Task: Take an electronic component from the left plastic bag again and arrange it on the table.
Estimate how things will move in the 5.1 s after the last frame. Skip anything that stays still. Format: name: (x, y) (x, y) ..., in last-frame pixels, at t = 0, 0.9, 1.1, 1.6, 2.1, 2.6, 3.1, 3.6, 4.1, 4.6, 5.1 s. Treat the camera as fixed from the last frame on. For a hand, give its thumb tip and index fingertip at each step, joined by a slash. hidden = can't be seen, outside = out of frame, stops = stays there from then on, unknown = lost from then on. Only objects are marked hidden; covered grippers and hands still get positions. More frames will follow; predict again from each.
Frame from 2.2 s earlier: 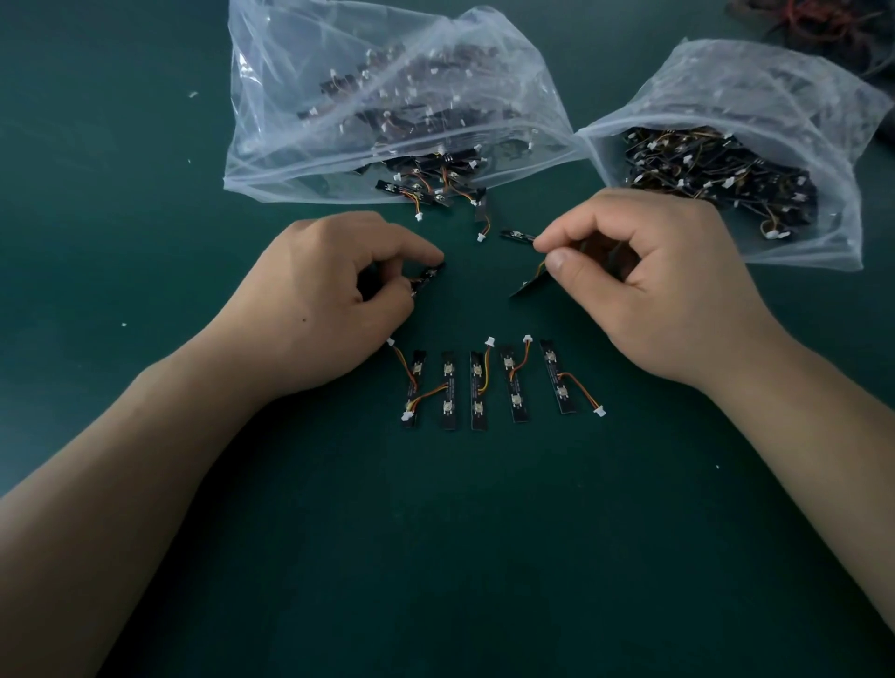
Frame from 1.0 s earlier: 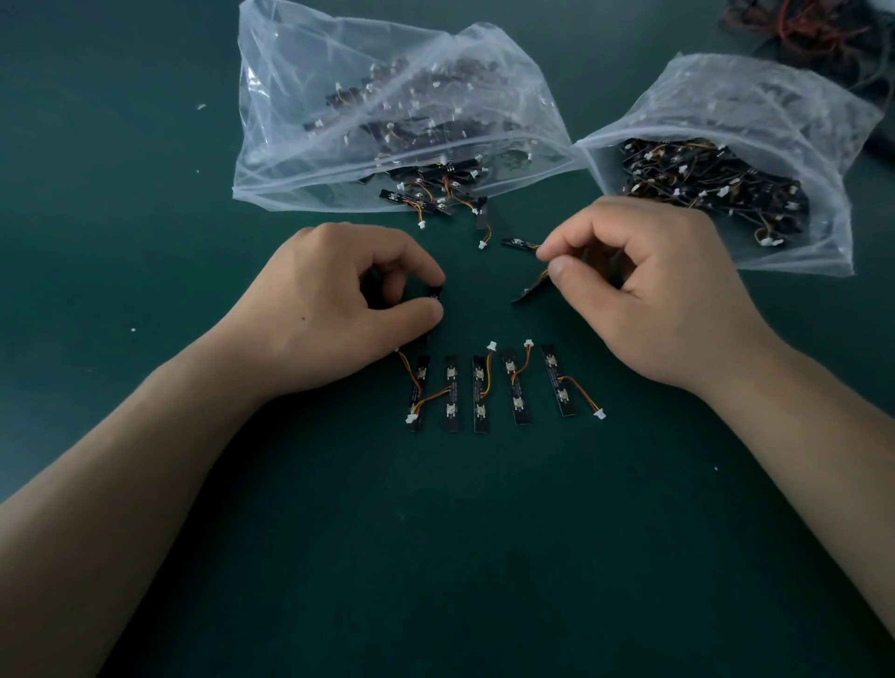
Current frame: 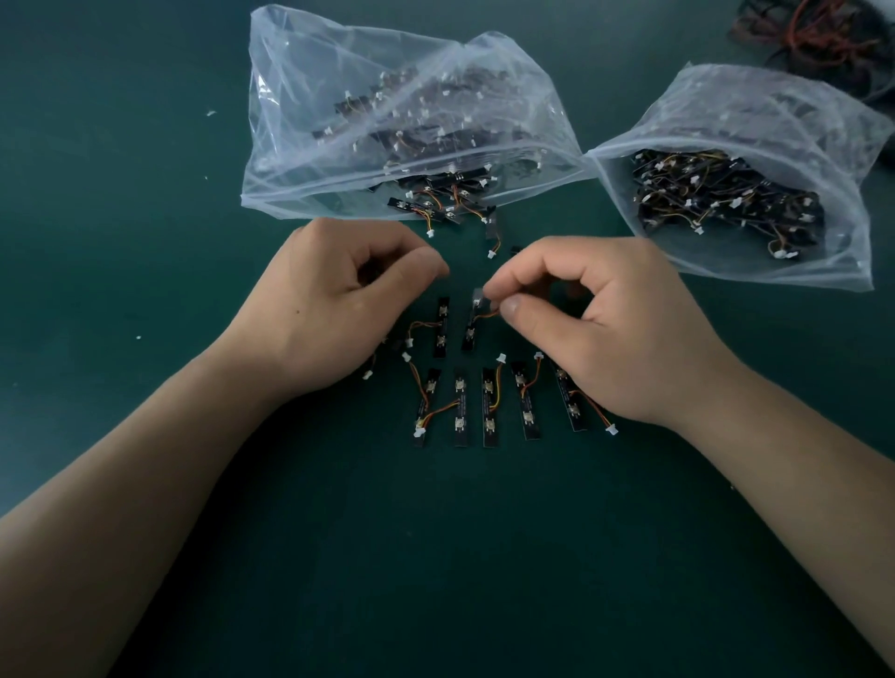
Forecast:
black LED strip with orange wire: (389, 343) (389, 343) (389, 343) (379, 336) (397, 230) (489, 271) (513, 256) (528, 284) (502, 333) (501, 316) (494, 330)
left hand: (431, 251)/(438, 283) (382, 233)/(409, 253) (361, 310)/(415, 294) (358, 338)/(369, 334) (376, 225)/(398, 218) (477, 274)/(475, 259) (483, 290)/(495, 265) (470, 315)/(481, 293) (449, 286)/(469, 280) (458, 297)/(475, 287) (456, 292)/(474, 282)
right hand: (506, 301)/(486, 301) (509, 300)/(489, 295) (526, 281)/(507, 278) (525, 283)/(507, 283) (527, 281)/(510, 262) (486, 307)/(519, 292) (548, 253)/(539, 249) (552, 275)/(543, 278) (519, 304)/(504, 299) (520, 296)/(509, 287) (512, 310)/(500, 306)

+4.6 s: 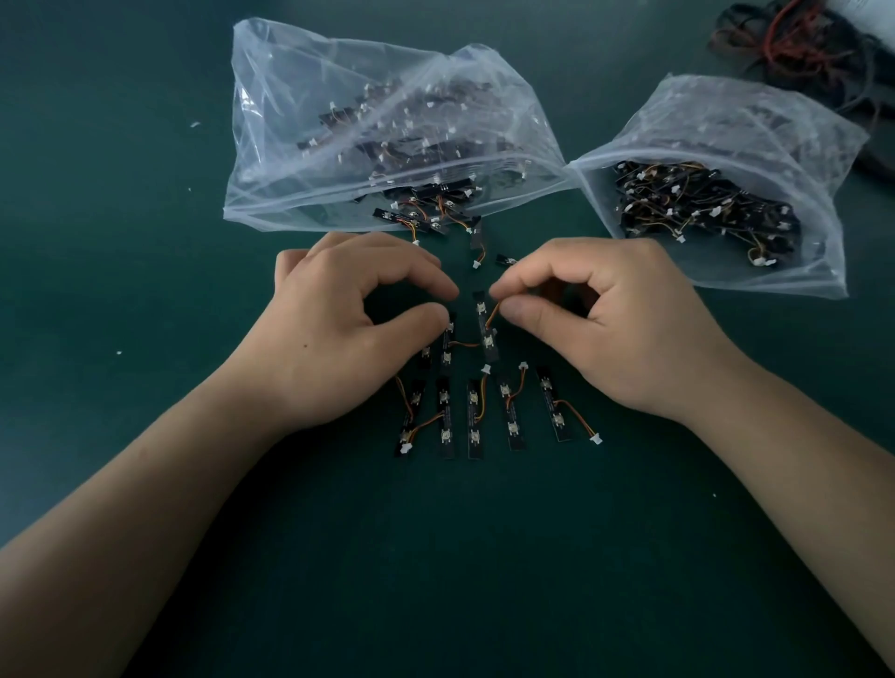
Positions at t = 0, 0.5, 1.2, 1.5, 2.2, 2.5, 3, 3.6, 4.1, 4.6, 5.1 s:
black LED strip with orange wire: (449, 341) (449, 341) (447, 324) (447, 327) (444, 300) (444, 302) (441, 302) (439, 284) stops
black LED strip with orange wire: (485, 327) (479, 340) (486, 315) (488, 313) (483, 333) (484, 329) (452, 338) stops
black LED strip with orange wire: (510, 261) (510, 261) (510, 261) (510, 261) (510, 261) (510, 261) (510, 261) (510, 261) (526, 269) (503, 333) (510, 339)
left hand: (441, 309)/(459, 298) (440, 304)/(457, 294) (435, 277)/(447, 295) (438, 257)/(466, 308) (399, 316)/(437, 295) (417, 302)/(453, 290) (393, 351)/(457, 279) (430, 300)/(455, 274) (408, 291)/(447, 274) (423, 277)/(451, 271) (420, 287)/(450, 331)
right hand: (503, 306)/(493, 297) (496, 320)/(485, 317) (508, 300)/(501, 296) (513, 301)/(506, 299) (510, 307)/(490, 303) (503, 300)/(492, 291) (473, 319)/(474, 314) (517, 257)/(511, 253) (548, 272)/(545, 274) (531, 308)/(507, 314) (551, 311)/(530, 319)

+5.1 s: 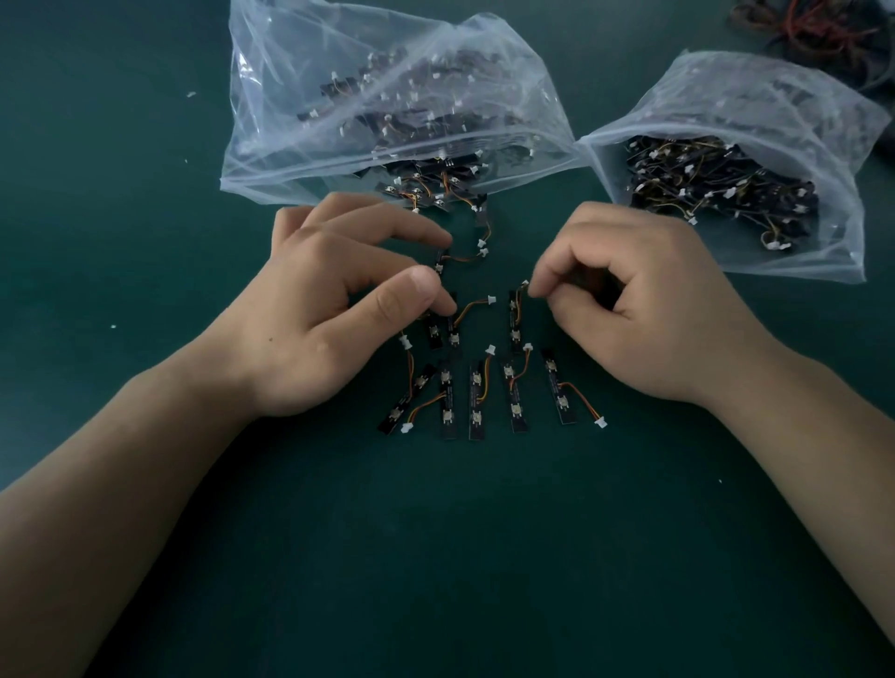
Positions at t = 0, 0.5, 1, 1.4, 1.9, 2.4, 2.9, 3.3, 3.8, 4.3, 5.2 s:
black LED strip with orange wire: (515, 320) (500, 327) (484, 323) (484, 323) (487, 321) (479, 322) stops
black LED strip with orange wire: (480, 214) (480, 214) (480, 214) (480, 214) (480, 214) (480, 214) (480, 214) (480, 214) (480, 214) (482, 211) (557, 241)
left hand: (424, 262)/(454, 310) (428, 262)/(454, 313) (428, 262)/(457, 311) (430, 264)/(455, 312) (430, 266)/(455, 314) (428, 263)/(453, 312) (432, 274)/(454, 315) (428, 275)/(451, 316) (412, 237)/(445, 266) (411, 233)/(441, 269) (413, 233)/(437, 261)
right hand: (558, 292)/(536, 300) (541, 303)/(502, 316) (530, 294)/(509, 293) (520, 334)/(502, 320) (496, 296)/(490, 283) (494, 301)/(486, 278) (534, 358)/(531, 354) (526, 399)/(518, 394) (523, 285)/(511, 274) (523, 248)/(488, 215) (507, 266)/(474, 269)

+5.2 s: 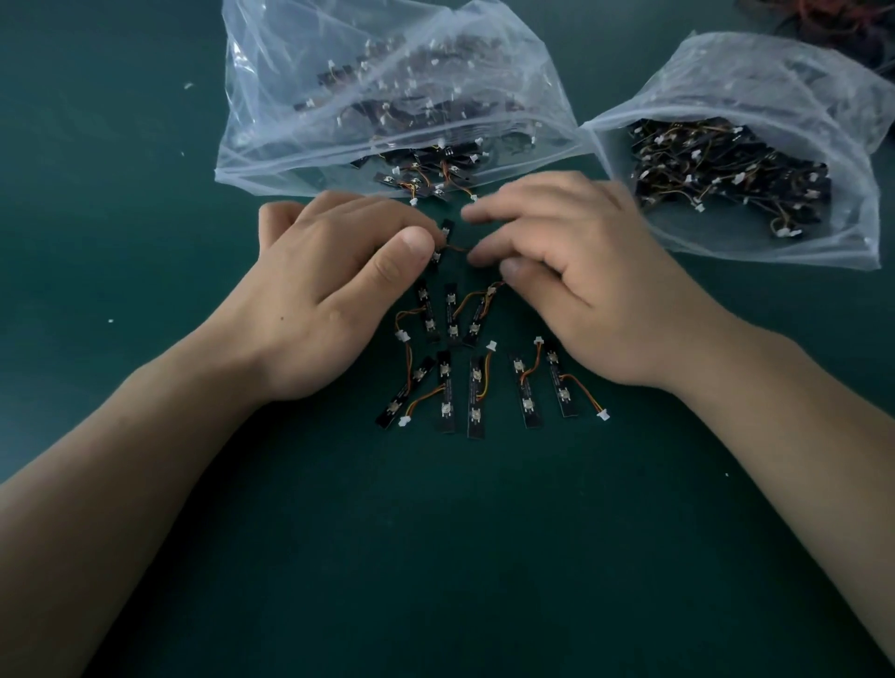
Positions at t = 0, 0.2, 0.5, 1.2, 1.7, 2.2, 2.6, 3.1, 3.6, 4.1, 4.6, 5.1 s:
black LED strip with orange wire: (442, 242) (468, 221) (560, 217) (563, 240) (575, 278) (543, 281) (540, 287) (515, 305) (516, 313) (503, 312) stops
black LED strip with orange wire: (560, 230) (577, 237) (602, 246) hidden hidden hidden hidden hidden hidden hidden (545, 301) (544, 306)
left hand: (410, 221)/(436, 252) (410, 221)/(445, 242) (410, 223)/(442, 244) (364, 294)/(447, 246) (375, 289)/(446, 248) (414, 254)/(443, 271) (391, 210)/(428, 234) (376, 288)/(447, 218) (374, 287)/(442, 217) (378, 288)/(441, 224) (418, 267)/(469, 294) (451, 275)/(487, 327)
right hand: (508, 256)/(474, 259) (516, 248)/(483, 246) (627, 234)/(609, 233) (569, 236)/(563, 238) (565, 280)/(569, 284) (568, 259)/(574, 260) (565, 268)/(560, 273) (552, 280)/(515, 273) (541, 301)/(519, 301) (591, 266)/(576, 270) (564, 297)/(545, 296) (570, 293)/(543, 260)

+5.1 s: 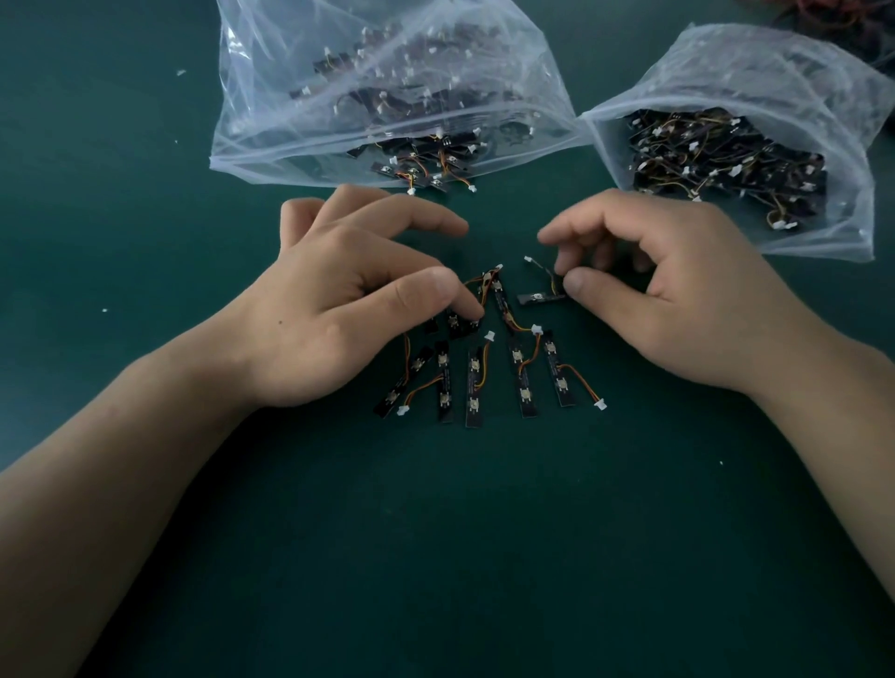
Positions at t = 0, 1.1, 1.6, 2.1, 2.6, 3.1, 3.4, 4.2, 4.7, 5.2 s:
black LED strip with orange wire: (543, 296) (557, 295) (559, 302) (560, 301) (560, 302) (561, 302) (559, 304) (545, 297) (537, 295) (534, 292)
left hand: (450, 265)/(486, 317) (407, 257)/(451, 250) (409, 360)/(488, 238) (423, 374)/(489, 249) (391, 376)/(493, 247) (414, 370)/(500, 256) (425, 297)/(467, 246) (441, 281)/(442, 260) (386, 229)/(406, 235) (376, 228)/(390, 256)
right hand: (568, 284)/(541, 251) (584, 293)/(565, 289) (571, 311)/(548, 286) (571, 311)/(546, 286) (570, 310)/(548, 284) (571, 311)/(546, 285) (567, 310)/(545, 289) (552, 296)/(532, 278) (549, 287)/(526, 267) (588, 232)/(560, 262)

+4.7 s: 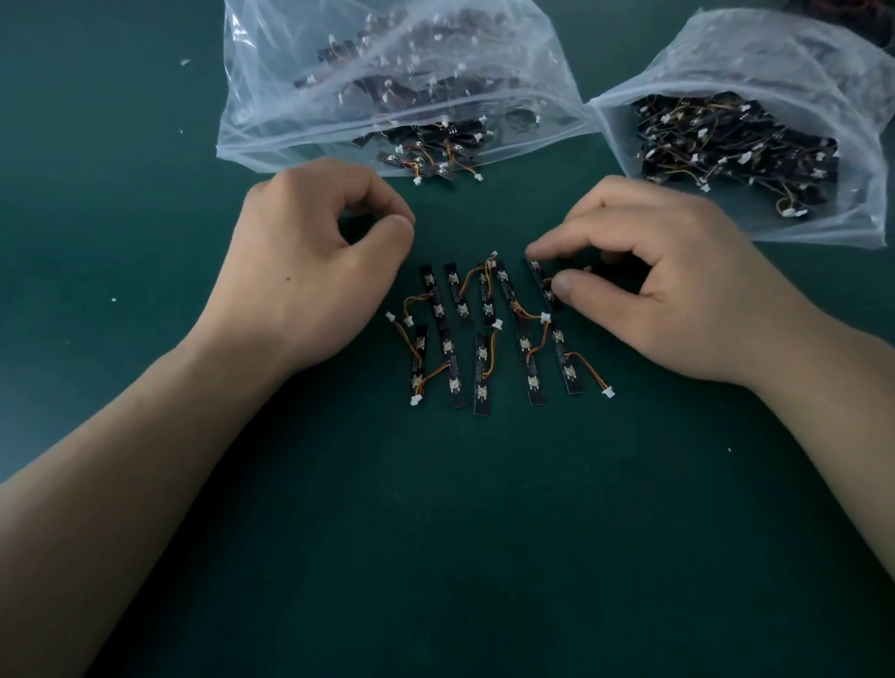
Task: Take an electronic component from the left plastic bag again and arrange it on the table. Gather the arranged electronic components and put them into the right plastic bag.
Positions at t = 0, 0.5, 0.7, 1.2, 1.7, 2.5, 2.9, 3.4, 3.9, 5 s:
black LED strip with orange wire: (432, 294) (432, 294) (432, 294) (432, 294) (432, 294) (432, 294) (452, 295) (470, 302) hidden hidden
black LED strip with orange wire: (457, 292) (457, 292) (457, 292) (457, 292) (457, 292) (457, 292) (457, 292) (480, 305) hidden hidden
black LED strip with orange wire: (544, 284) (541, 281) (541, 281) (541, 281) (541, 281) (541, 281) (526, 285) (503, 281) hidden hidden
black LED strip with orange wire: (418, 362) (418, 362) (418, 362) (418, 362) (418, 362) (418, 362) (418, 362) (418, 362) (418, 362) (467, 378)
black LED strip with orange wire: (452, 366) (452, 366) (452, 366) (452, 366) (452, 366) (452, 366) (452, 366) (452, 366) (452, 366) (478, 381)
black LED strip with orange wire: (530, 365) (530, 365) (530, 365) (530, 365) (530, 365) (530, 365) (530, 365) (530, 365) (530, 365) (513, 387)
black LED strip with orange wire: (565, 356) (565, 356) (565, 356) (565, 356) (565, 356) (565, 356) (565, 356) (565, 356) (565, 356) (536, 406)
left hand: (393, 217)/(413, 224) (383, 216)/(397, 245) (344, 228)/(408, 237) (311, 262)/(416, 229) (309, 259)/(413, 231) (410, 257)/(413, 203) (457, 260)/(427, 203) (475, 256)/(432, 216) (419, 221)/(435, 225) (469, 370)/(484, 260)
right hand: (556, 275)/(532, 256) (595, 219)/(567, 250) (610, 211)/(571, 243) (605, 215)/(565, 251) (602, 212)/(565, 248) (578, 301)/(563, 278) (560, 284)/(525, 277) (467, 268)/(501, 268) (543, 254)/(567, 243) (520, 403)/(504, 311)

